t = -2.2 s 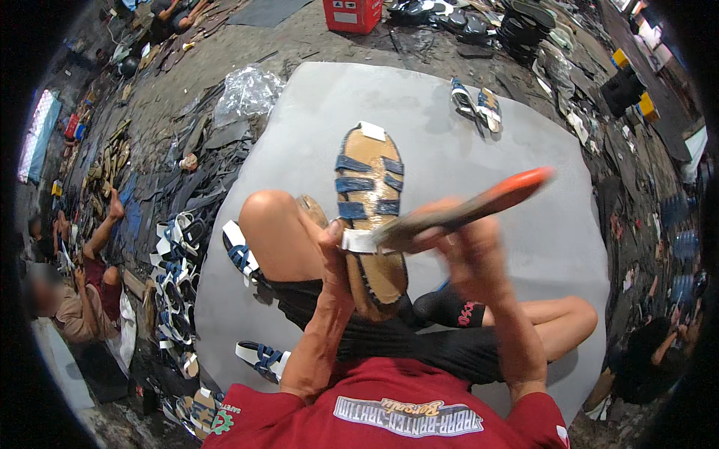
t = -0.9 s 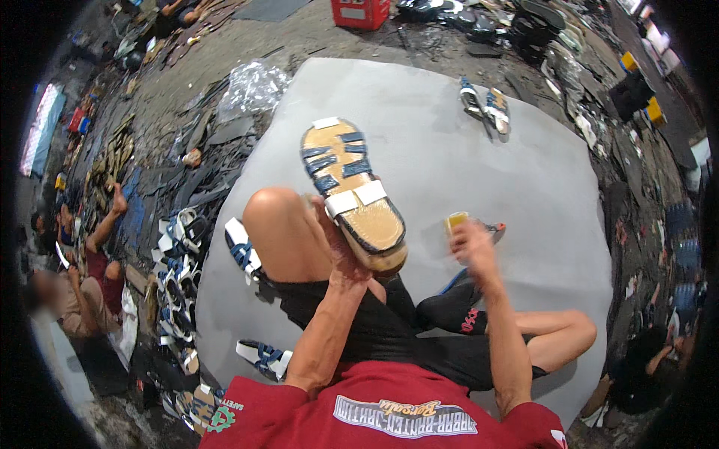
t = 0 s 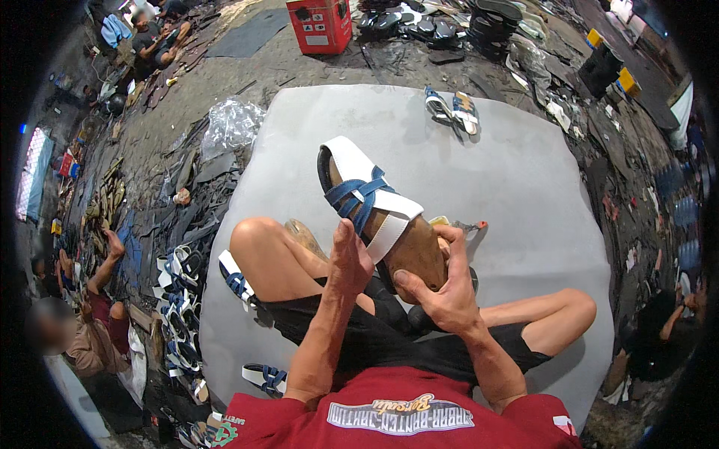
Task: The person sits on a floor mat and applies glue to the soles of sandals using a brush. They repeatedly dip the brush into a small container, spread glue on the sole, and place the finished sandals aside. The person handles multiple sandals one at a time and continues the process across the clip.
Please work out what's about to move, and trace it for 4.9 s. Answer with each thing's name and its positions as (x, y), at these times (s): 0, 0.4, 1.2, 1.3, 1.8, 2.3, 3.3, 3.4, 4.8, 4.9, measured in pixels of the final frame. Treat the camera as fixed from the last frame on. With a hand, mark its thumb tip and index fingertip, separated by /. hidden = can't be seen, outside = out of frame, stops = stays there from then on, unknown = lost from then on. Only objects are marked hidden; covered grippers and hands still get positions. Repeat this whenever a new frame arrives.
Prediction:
white and blue strap sandal: (365, 202) (359, 215) (275, 203) (287, 197) (289, 151) (336, 161) (356, 175) (355, 176) (325, 159) (339, 154)
wooden shoe last: (411, 249) (401, 262) (462, 250) (446, 240) (389, 239) stops
left hand: (339, 220)/(355, 193) (325, 206)/(369, 194) (221, 191)/(294, 145) (231, 182)/(311, 137) (249, 129)/(332, 93) (301, 125)/(370, 118) (338, 137)/(380, 137) (338, 136)/(380, 136) (341, 159)/(306, 160) (354, 170)/(308, 158)
right hand: (400, 275)/(430, 229) (390, 287)/(414, 230) (469, 292)/(499, 233) (450, 278)/(478, 226) (392, 248)/(405, 218) (389, 213)/(394, 181) (402, 226)/(412, 196) (400, 226)/(412, 195) (385, 211)/(399, 188) (391, 210)/(404, 190)

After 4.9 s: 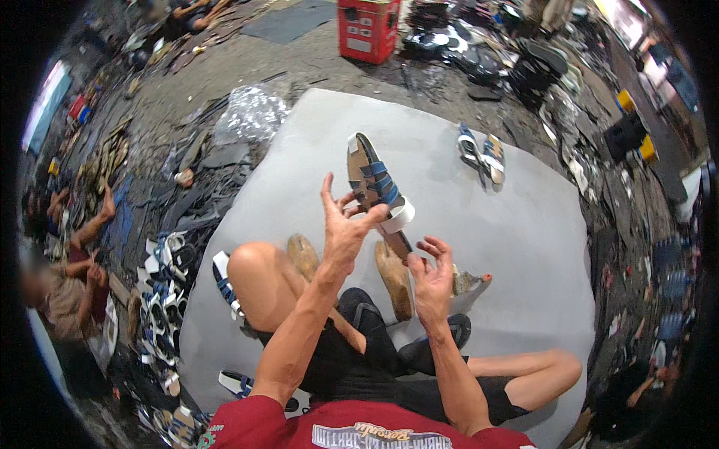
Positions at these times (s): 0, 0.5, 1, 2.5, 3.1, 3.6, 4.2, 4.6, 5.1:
white and blue strap sandal: (376, 193) (433, 189) (442, 131) (429, 143) stops
white and blue strap sandal: (226, 283) hidden hidden (242, 290) (237, 288) stops
white and blue strap sandal: (239, 385) (239, 385) (239, 385) (239, 385) (239, 385) (239, 385) (253, 381) (181, 272) (205, 316)
left hand: (384, 209)/(334, 178) (436, 196)/(390, 165) (442, 140)/(420, 107) (270, 314)/(247, 321) (311, 352)/(260, 329) (286, 372)/(286, 374) (289, 378)/(287, 378) (275, 318)/(263, 306) (245, 339)/(248, 335)
right hand: (411, 257)/(428, 237) (429, 237)/(431, 229) (442, 231)/(443, 228) (401, 291)/(407, 264) (409, 296)/(413, 267) (408, 290)/(416, 274) (409, 294)/(423, 274) (406, 298)/(417, 270) (405, 297)/(417, 269)

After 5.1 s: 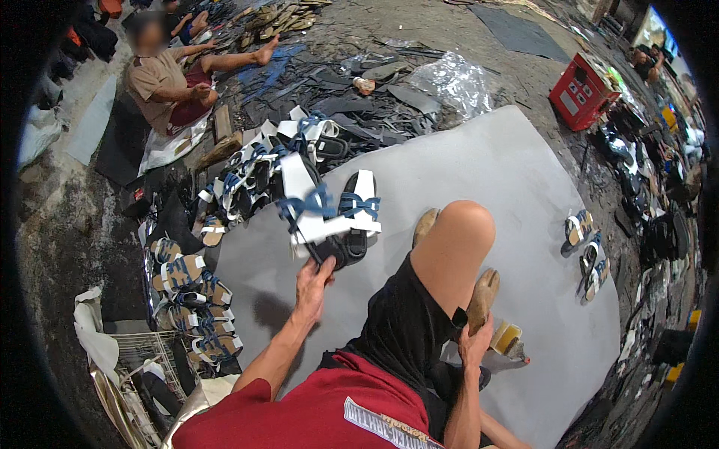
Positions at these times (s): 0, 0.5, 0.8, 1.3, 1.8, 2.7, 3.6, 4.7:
wooden shoe last: (482, 301) (489, 301) (491, 304) (489, 300) (487, 296) hidden hidden (488, 285)
white and blue strap sandal: (359, 211) (359, 211) (318, 238) (257, 316) (256, 314) stops
white and blue strap sandal: (315, 211) (387, 221) (349, 253) (291, 312) (282, 307) stops
white and blue strap sandal: hidden hidden hidden hidden (231, 191) (393, 166) (355, 157) (371, 165)
white and blue strap sandal: hidden hidden hidden hidden hidden (415, 163) (405, 180) (409, 175)
left hand: (333, 258)/(335, 256) (372, 254)/(366, 255) (332, 292)/(331, 287) (288, 349)/(263, 347) (236, 204)/(245, 208) (394, 210)/(387, 213) (352, 198)/(349, 197) (371, 190)/(372, 188)
right hand: (466, 324)/(492, 310) (471, 325)/(495, 312) (469, 323)/(493, 313) (469, 321)/(497, 312) (469, 323)/(492, 309) (467, 325)/(496, 314) (462, 338)/(488, 328) (418, 188)/(427, 167)

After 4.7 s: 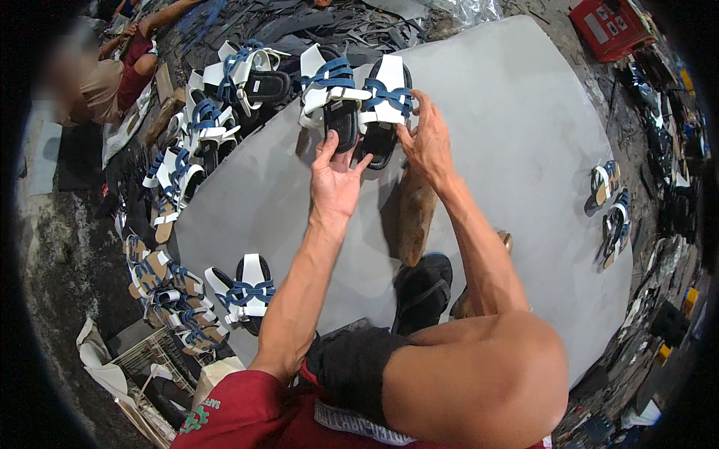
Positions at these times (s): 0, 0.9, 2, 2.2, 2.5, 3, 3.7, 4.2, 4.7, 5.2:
white and blue strap sandal: (329, 99) (311, 104) (347, 106) stops
white and blue strap sandal: (385, 109) (400, 108) stops
white and blue strap sandal: hidden hidden (217, 118) (217, 118) (217, 116) (247, 98) (106, 123) (276, 125) (278, 277) (262, 295)
left hand: (332, 135)/(334, 131) (323, 165)/(318, 164) (244, 175)/(243, 174) (228, 157)/(207, 170) (228, 155)/(214, 166) (236, 145)/(229, 144) (148, 180)/(149, 167) (301, 194)/(309, 180) (310, 311)/(311, 313) (204, 176)/(179, 164)
right hand: (402, 122)/(415, 92) (429, 175)/(444, 146) (489, 283)/(502, 269) (495, 299)/(509, 284) (501, 307)/(514, 292) (496, 309)/(509, 294) (493, 310)/(504, 295) (493, 311)/(503, 295) (491, 309)/(500, 293) (485, 319)/(495, 300)

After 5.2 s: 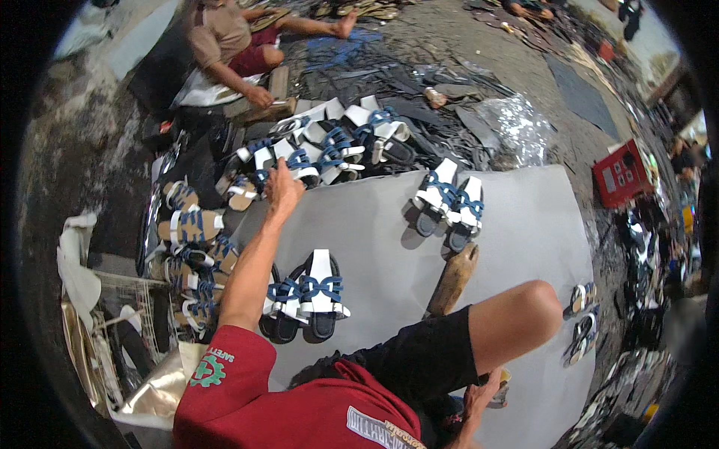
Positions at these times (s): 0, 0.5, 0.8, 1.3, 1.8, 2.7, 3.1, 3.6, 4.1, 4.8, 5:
glue brush with orange-tipped handle: (501, 397) (501, 397) (501, 397) (501, 397) (501, 397) (501, 397) (501, 397) (501, 397) (487, 390) (500, 397) (507, 383)
wooden shoe last: (454, 280) (454, 280) (454, 280) (454, 280) (484, 304) (487, 332) (493, 335) (424, 402) (371, 416) (379, 425) (379, 420)
white and blue strap sandal: (295, 164) (515, 261) (518, 312) (465, 250) (477, 236) (496, 278) (504, 275) (471, 339) (436, 383) (437, 383) (437, 377)
left hand: (297, 182)/(280, 158) (493, 271)/(515, 248) (501, 332)/(530, 332) (449, 210)/(493, 226) (455, 196)/(499, 206) (478, 283)/(497, 287) (486, 324)/(499, 300) (478, 323)/(482, 322) (458, 339)/(455, 370) (452, 350)/(453, 378) (450, 340)/(454, 366)
right hand: (481, 370)/(490, 359) (480, 364)/(502, 322) (488, 353)/(477, 340) (476, 296)/(472, 294) (483, 311)/(496, 303) (484, 332)/(515, 313) (496, 340)/(531, 327) (451, 382)/(441, 368) (499, 390)/(488, 387) (508, 395)/(501, 389) (508, 382)/(501, 387)

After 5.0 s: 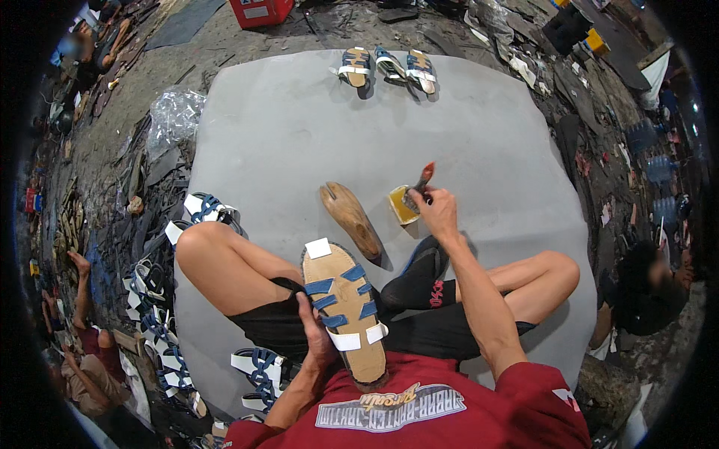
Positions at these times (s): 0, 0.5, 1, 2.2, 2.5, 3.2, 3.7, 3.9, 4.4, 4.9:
glue brush with orange-tipped handle: (420, 186) (445, 185) (437, 196) (478, 225) (477, 200) (460, 163) (407, 201) (395, 202) (392, 198) (402, 220)
wooden shoe last: (371, 384) (354, 356) (358, 344) (354, 331) (347, 335) (334, 343) (326, 349) (329, 348) (334, 350) hidden
white and blue strap sandal: (345, 309) (317, 279) (325, 258) (362, 269) (353, 272) (339, 277) (349, 279) (352, 284) (357, 288) (323, 280)
left hand: (297, 294)/(343, 282) (272, 265)/(306, 248) (274, 240)/(302, 220) (314, 266)/(354, 241) (299, 276)/(346, 245) (284, 265)/(330, 244) (310, 243)/(353, 249) (322, 246)/(354, 247) (312, 253)/(353, 251) (275, 252)/(327, 235)
right hand: (415, 191)/(422, 195) (427, 191)/(434, 200) (432, 195)/(437, 206) (422, 243)/(421, 227) (420, 212)/(424, 200) (405, 186)/(405, 171) (360, 235)/(357, 221) (352, 245)/(346, 227) (350, 239)/(342, 222) (380, 247)/(371, 225)

